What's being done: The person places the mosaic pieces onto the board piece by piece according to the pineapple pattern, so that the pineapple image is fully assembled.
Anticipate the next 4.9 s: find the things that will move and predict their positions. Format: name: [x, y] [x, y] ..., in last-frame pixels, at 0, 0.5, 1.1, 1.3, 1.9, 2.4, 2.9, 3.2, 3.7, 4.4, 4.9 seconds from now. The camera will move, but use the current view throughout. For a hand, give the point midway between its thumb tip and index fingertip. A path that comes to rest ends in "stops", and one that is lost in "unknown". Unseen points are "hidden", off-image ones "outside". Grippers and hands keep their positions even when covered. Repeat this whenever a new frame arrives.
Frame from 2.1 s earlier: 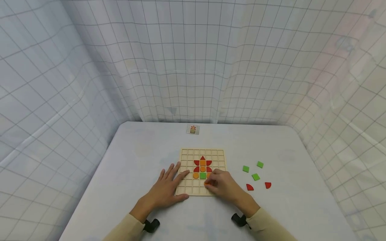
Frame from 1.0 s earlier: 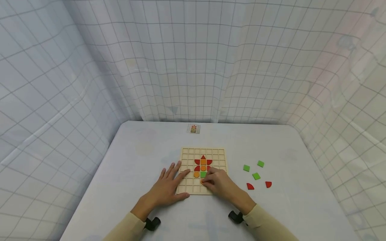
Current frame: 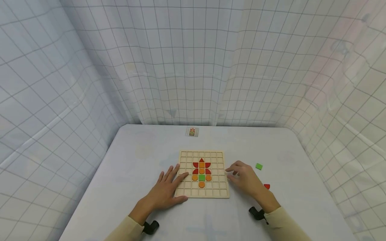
green square tile: [245, 170] [245, 170] [244, 171] [244, 171] [239, 173] [231, 176] [221, 182] [215, 185] [210, 185] stops
right hand: [221, 174] [236, 171] [236, 172] [236, 172] [232, 173] [223, 177] [213, 183] [208, 186] [203, 188] [201, 188] [206, 185]

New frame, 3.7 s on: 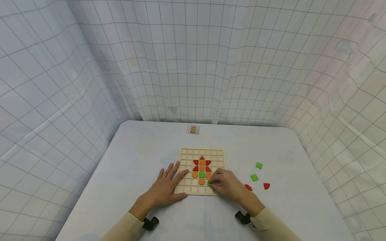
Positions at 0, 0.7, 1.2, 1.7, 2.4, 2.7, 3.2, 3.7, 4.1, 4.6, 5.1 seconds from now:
green square tile: [255, 177] [255, 177] [255, 177] [255, 177] [255, 177] [255, 177] [255, 178] [253, 178] [250, 176] [242, 175] [234, 176]
right hand: [203, 186] [202, 185] [206, 182] [220, 179] [241, 179] [244, 180] [246, 179] [245, 179] [241, 176] [235, 176] [226, 177]

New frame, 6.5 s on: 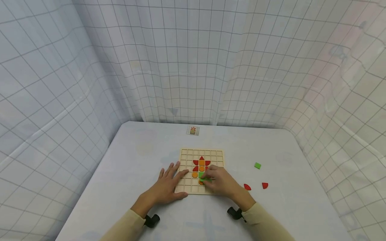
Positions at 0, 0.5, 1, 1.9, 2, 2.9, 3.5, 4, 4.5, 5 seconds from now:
green square tile: [203, 181] [197, 183] stops
green square tile: [258, 165] [258, 165] [258, 165] [258, 165] [258, 165] [258, 165] [258, 165] [258, 166] [255, 167] [247, 170]
right hand: [196, 182] [190, 184] [188, 184] [201, 179] [205, 177] [243, 164] [251, 167] [251, 167] [248, 168] [241, 171]

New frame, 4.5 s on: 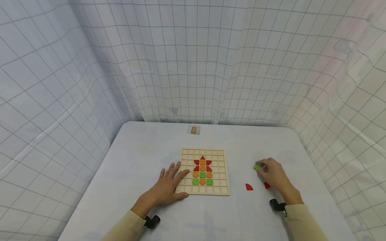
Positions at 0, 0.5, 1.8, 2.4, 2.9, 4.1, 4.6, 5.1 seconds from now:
green square tile: [257, 167] [249, 170] [222, 183] [209, 189] [204, 190] stops
right hand: [250, 168] [243, 171] [215, 183] [202, 191] [198, 192] [197, 191] [209, 186] [222, 182]

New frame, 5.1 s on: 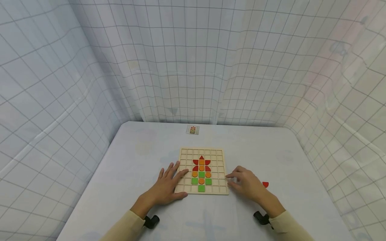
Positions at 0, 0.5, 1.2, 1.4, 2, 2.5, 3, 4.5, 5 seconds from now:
red quarter-circle tile: [248, 186] [248, 186] [248, 186] [247, 186] [242, 184] [238, 182] [227, 183] [209, 188] [209, 188]
right hand: [221, 181] [233, 181] [241, 185] [240, 185] [234, 185] [230, 183] [220, 183] [204, 187] [203, 188]

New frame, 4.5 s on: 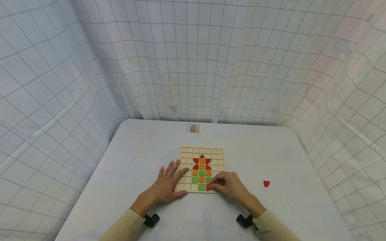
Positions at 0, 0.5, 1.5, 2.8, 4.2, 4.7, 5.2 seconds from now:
red quarter-circle tile: [266, 183] [266, 183] [266, 183] [266, 183] [238, 179] [219, 179] [204, 183]
right hand: [204, 186] [203, 187] [215, 185] [255, 185] [231, 181] [211, 181] [196, 185]

